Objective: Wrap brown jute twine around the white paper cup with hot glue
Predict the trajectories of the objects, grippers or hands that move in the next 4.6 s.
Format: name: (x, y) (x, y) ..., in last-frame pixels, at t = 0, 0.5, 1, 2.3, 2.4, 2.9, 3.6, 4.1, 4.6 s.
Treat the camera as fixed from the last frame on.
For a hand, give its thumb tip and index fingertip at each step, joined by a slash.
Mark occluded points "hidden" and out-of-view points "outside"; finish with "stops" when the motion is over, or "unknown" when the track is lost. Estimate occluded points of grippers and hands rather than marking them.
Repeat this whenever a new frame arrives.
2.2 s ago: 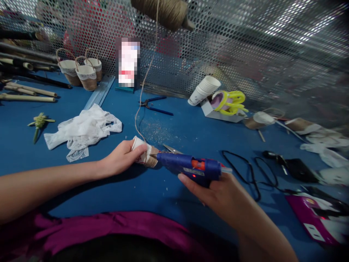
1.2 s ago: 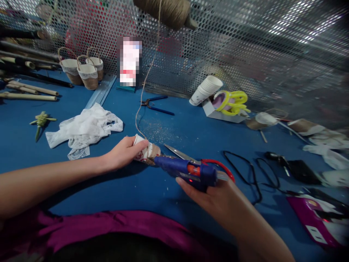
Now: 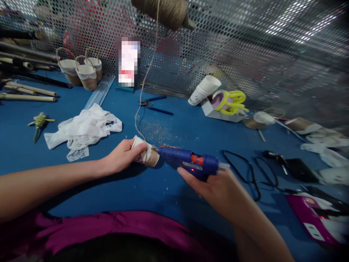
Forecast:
white paper cup partly wrapped in twine: (146, 152) (147, 154) (148, 155) (147, 151) (147, 151) (150, 156) (149, 157) (151, 160) (151, 161)
blue hot glue gun: (189, 162) (191, 159) (207, 161) (195, 125) (193, 123) (187, 127) stops
brown jute twine strand: (141, 98) (141, 98) (141, 98) (141, 98) (141, 98) (141, 98) (153, 97) stops
left hand: (148, 144)/(148, 154) (148, 149)/(147, 159) (145, 153)/(146, 162) (143, 153)/(147, 158) (144, 153)/(147, 159) (145, 160)/(147, 168) (150, 150)/(150, 156) (151, 155)/(152, 161) (149, 158)/(152, 164)
right hand: (180, 169)/(200, 190) (180, 166)/(199, 186) (191, 172)/(197, 186) (188, 129)/(192, 135) (187, 126)/(190, 133) (158, 131)/(156, 141) (168, 132)/(169, 135) (163, 133)/(164, 138) (159, 135)/(162, 142)

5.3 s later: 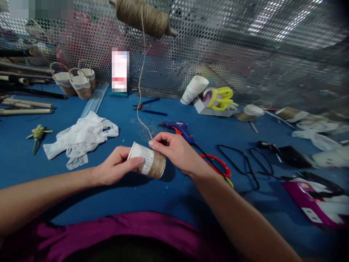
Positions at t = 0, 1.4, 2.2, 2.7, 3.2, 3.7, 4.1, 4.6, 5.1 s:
white paper cup partly wrapped in twine: (147, 162) (142, 146) (143, 151) (141, 153) stops
blue hot glue gun: (179, 128) (179, 128) (178, 127) (178, 127) (191, 140) (182, 159) (181, 163) (181, 163) (182, 160)
left hand: (144, 161)/(142, 170) (138, 141)/(146, 147) (144, 148)/(146, 151) (147, 149)/(143, 152) (143, 143)/(141, 149) stops
right hand: (149, 142)/(152, 148) (157, 141)/(157, 130) (181, 132)/(184, 128) (181, 135)/(182, 132) (180, 151)/(179, 152) (173, 167)/(178, 174) (172, 172)/(172, 172) (174, 170)/(175, 170) (174, 168)/(178, 174)

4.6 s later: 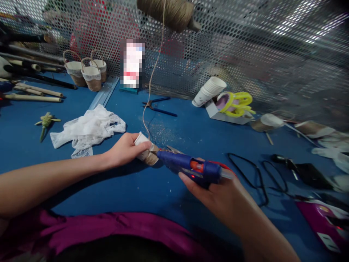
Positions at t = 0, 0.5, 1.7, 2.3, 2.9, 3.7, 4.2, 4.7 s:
right hand: (182, 175)/(182, 174) (183, 172)/(186, 179) (185, 172)/(192, 185) (185, 173)/(187, 181) (183, 174)/(183, 178) (183, 171)/(196, 190) unknown

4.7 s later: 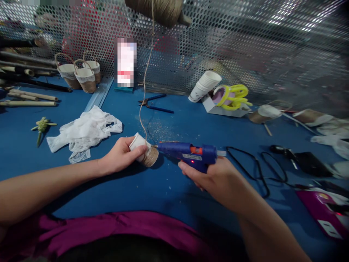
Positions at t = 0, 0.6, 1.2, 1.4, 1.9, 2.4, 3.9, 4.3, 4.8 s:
white paper cup partly wrapped in twine: (144, 150) (143, 149) (144, 148) (144, 148) (144, 150) (144, 150) (148, 153) (147, 151) (149, 156)
blue hot glue gun: hidden (187, 164) (184, 169) (185, 168) (189, 160) (190, 152) (187, 126) stops
left hand: (146, 147)/(146, 150) (147, 145)/(148, 148) (148, 143)/(146, 148) (147, 143)/(146, 148) (147, 144)/(146, 148) (147, 146)/(147, 149) (149, 157)/(143, 164) (150, 143)/(149, 148) (152, 150)/(151, 155)

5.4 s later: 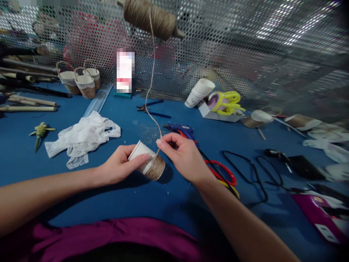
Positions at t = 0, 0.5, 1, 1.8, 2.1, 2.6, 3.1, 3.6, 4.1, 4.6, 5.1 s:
white paper cup partly wrapped in twine: (147, 161) (146, 161) (140, 146) (144, 144) (148, 149) (149, 157) (148, 157) (148, 164) (142, 149) (143, 151) (144, 151)
blue hot glue gun: (183, 130) (183, 130) (183, 130) (183, 130) (183, 130) (183, 130) (183, 130) (183, 130) (184, 130) (197, 130) (191, 156)
brown jute twine strand: (146, 102) (143, 102) (138, 95) (138, 95) (138, 95) (151, 94) (149, 97) (147, 98) (142, 94) stops
left hand: (149, 156)/(150, 161) (147, 159)/(147, 163) (141, 136)/(141, 144) (143, 141)/(146, 143) (147, 145)/(149, 147) (151, 164)/(152, 159) (148, 157)/(149, 156) (150, 169)/(147, 165) (146, 154)/(146, 148) (145, 156)/(145, 152) (144, 158)/(146, 153)
right hand: (157, 141)/(160, 146) (153, 145)/(157, 151) (163, 133)/(158, 138) (154, 148)/(154, 137) (159, 162)/(160, 141) (156, 142)/(153, 144) (152, 143)/(156, 146) (145, 146)/(147, 148) (183, 136)/(188, 137) (189, 140)/(190, 139) (177, 164)/(184, 172)

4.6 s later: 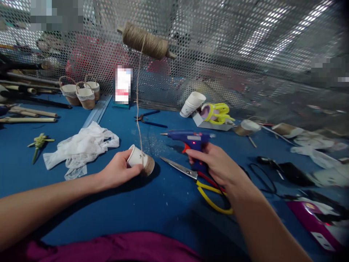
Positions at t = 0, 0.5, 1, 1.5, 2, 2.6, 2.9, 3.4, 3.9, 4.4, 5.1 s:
blue hot glue gun: (191, 140) (187, 166) (187, 169) (186, 170) (186, 170) (185, 172) (184, 170) (184, 175) (184, 175) (182, 176) (185, 169)
right hand: (185, 149)/(186, 148) (174, 173)/(181, 181) (175, 177)/(190, 191) (176, 178)/(191, 196) (175, 180)/(193, 200) (174, 181)/(189, 199) (173, 179)/(191, 199) (173, 185)/(186, 201) (173, 184)/(175, 190) (172, 186)/(171, 186) (175, 177)/(189, 195)

